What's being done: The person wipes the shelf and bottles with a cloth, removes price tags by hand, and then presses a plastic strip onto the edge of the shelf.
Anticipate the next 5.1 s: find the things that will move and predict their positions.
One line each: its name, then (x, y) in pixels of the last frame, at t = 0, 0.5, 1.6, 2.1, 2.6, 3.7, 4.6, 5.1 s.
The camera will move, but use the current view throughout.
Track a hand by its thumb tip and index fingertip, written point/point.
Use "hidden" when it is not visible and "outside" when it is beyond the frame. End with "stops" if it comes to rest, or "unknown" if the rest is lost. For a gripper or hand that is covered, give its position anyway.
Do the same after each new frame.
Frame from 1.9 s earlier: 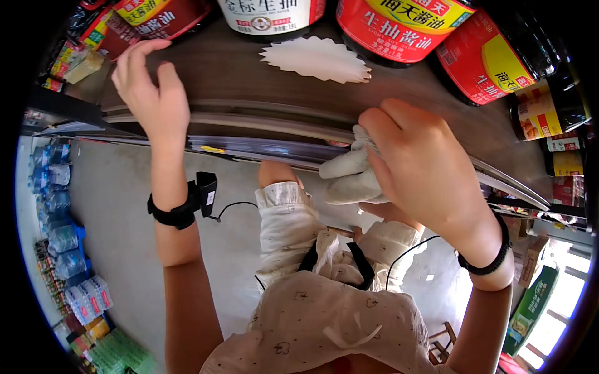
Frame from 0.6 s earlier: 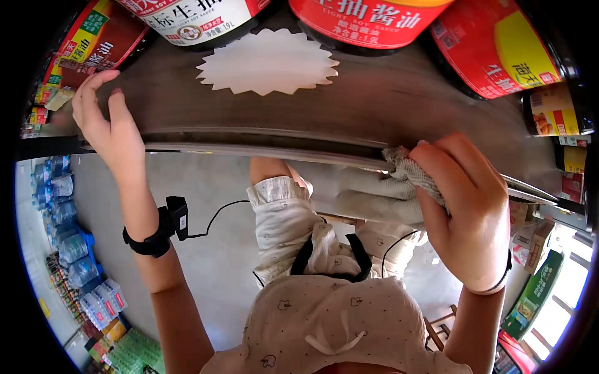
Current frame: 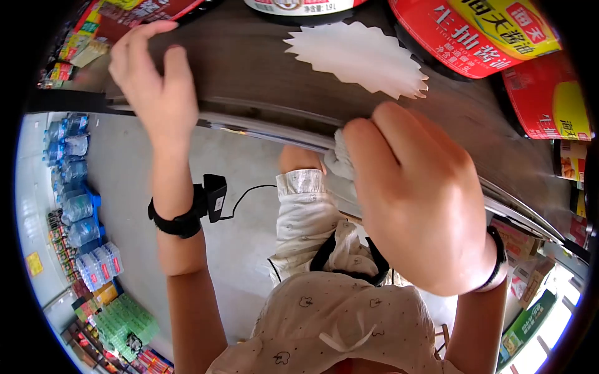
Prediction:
grey-white cleaning cloth: (341, 161) (376, 237) (367, 236) (347, 208) (269, 176) (276, 181) (263, 188) (178, 172)
left hand: (172, 45)/(172, 21) (323, 151)/(355, 135) (167, 123)/(143, 99) unknown
right hand: (385, 173)/(378, 157) (380, 157)/(382, 138) (391, 171)/(384, 155) (365, 160)/(365, 151) (288, 146)/(277, 135) (284, 147)/(278, 120) (260, 143)/(251, 126) (167, 126)/(163, 112)

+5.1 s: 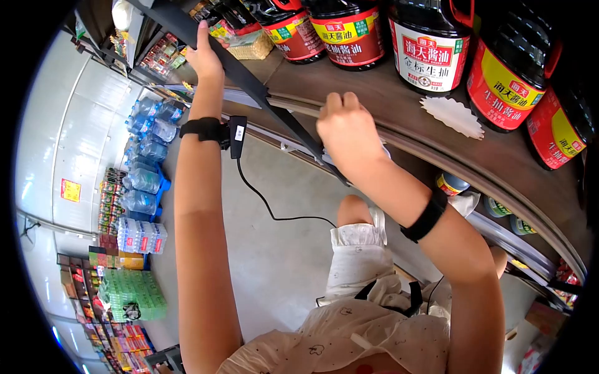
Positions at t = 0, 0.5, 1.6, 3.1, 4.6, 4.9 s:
grey-white cleaning cloth: (329, 157) (340, 141) (278, 113) (260, 206) (257, 230) (249, 240)
left hand: (204, 19)/(208, 27) (202, 20)/(209, 31) (201, 24)/(201, 29) (236, 238)/(230, 246) (249, 237)/(227, 226) (246, 247)/(217, 233)
right hand: (335, 125)/(335, 116) (285, 113)/(286, 103) (293, 121)/(286, 113) (273, 212)/(268, 205) (274, 238)/(263, 240) (266, 247)/(255, 249)

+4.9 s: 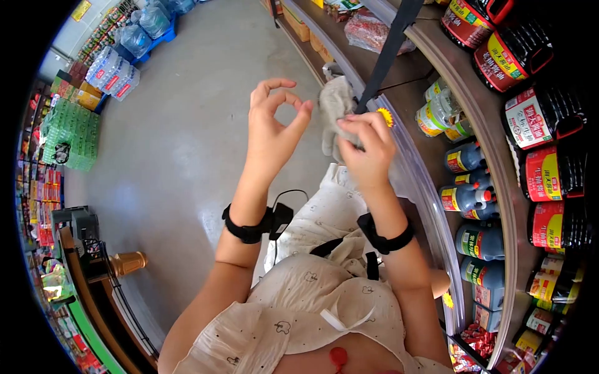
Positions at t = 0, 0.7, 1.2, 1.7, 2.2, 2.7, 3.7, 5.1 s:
grey-white cleaning cloth: (337, 110) (485, 166) (484, 226) (508, 207) (483, 201) (483, 242) (490, 252) (490, 260)
left hand: (309, 116)/(292, 78) (407, 202)/(414, 148) (452, 198)/(456, 173) (508, 188)/(531, 198) (491, 161)/(511, 170) (477, 229)/(487, 237) outside outside
right hand: (344, 131)/(343, 123) (537, 171)/(547, 169) (525, 230)/(540, 228) (433, 274)/(436, 267) (475, 352)/(488, 355) (482, 325)/(501, 319) (522, 255)/(530, 256) (499, 278)/(511, 270)

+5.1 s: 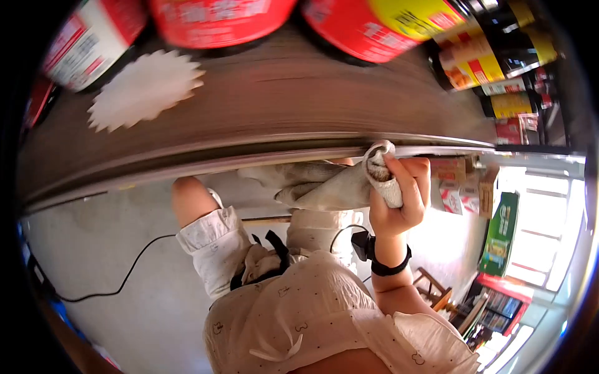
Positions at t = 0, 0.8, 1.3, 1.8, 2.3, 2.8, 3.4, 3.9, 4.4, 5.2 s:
grey-white cleaning cloth: (342, 185) (383, 172) (386, 170) hidden hidden (323, 181) (354, 198) (364, 203) (391, 199) (377, 176)
right hand: (387, 176)/(394, 155) (379, 174)/(390, 146) (392, 191)/(399, 141) unknown

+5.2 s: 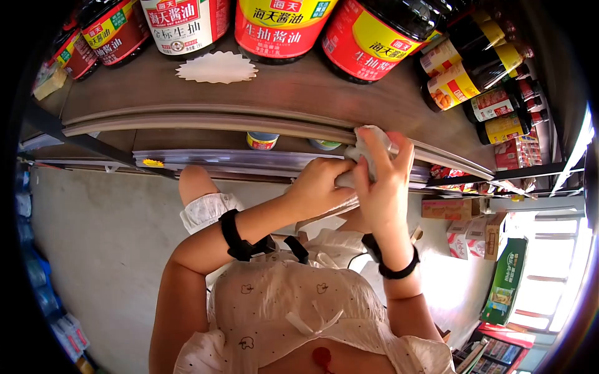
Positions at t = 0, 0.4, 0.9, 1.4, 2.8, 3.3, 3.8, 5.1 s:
grey-white cleaning cloth: (363, 159) (366, 156) (367, 155) (361, 164) (367, 172) (416, 188) (449, 189) (474, 198)
left hand: (355, 186)/(352, 175) (373, 190)/(368, 173) (384, 182)/(374, 171) (354, 191)/(350, 172) (280, 99)/(284, 94) (247, 83)/(251, 79) (228, 83)/(231, 79) (228, 92)/(227, 82)
right hand: (366, 160)/(367, 128) (371, 149)/(366, 127) (362, 145)/(371, 125) (370, 166)/(371, 130) (394, 150)/(397, 139) (462, 171)/(463, 165) (475, 173)/(476, 170) (496, 183)/(497, 178)

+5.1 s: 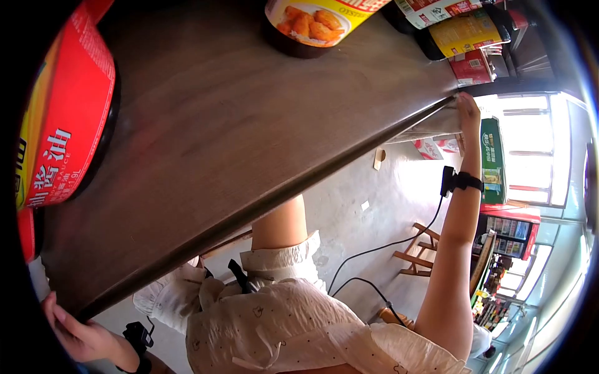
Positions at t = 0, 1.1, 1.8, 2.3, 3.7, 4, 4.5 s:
grey-white cleaning cloth: (432, 126) (410, 202) (474, 178) (418, 253) (417, 26) (420, 52) (420, 52)
yellow starburst price tag with white back: hidden hidden hidden hidden hidden outside (259, 303)
right hand: (459, 98)/(458, 92) (450, 178)/(451, 176) (552, 154)/(555, 141) (429, 242)/(437, 223) (402, 87)/(418, 54) (354, 296)/(373, 249) (436, 345)/(441, 337)

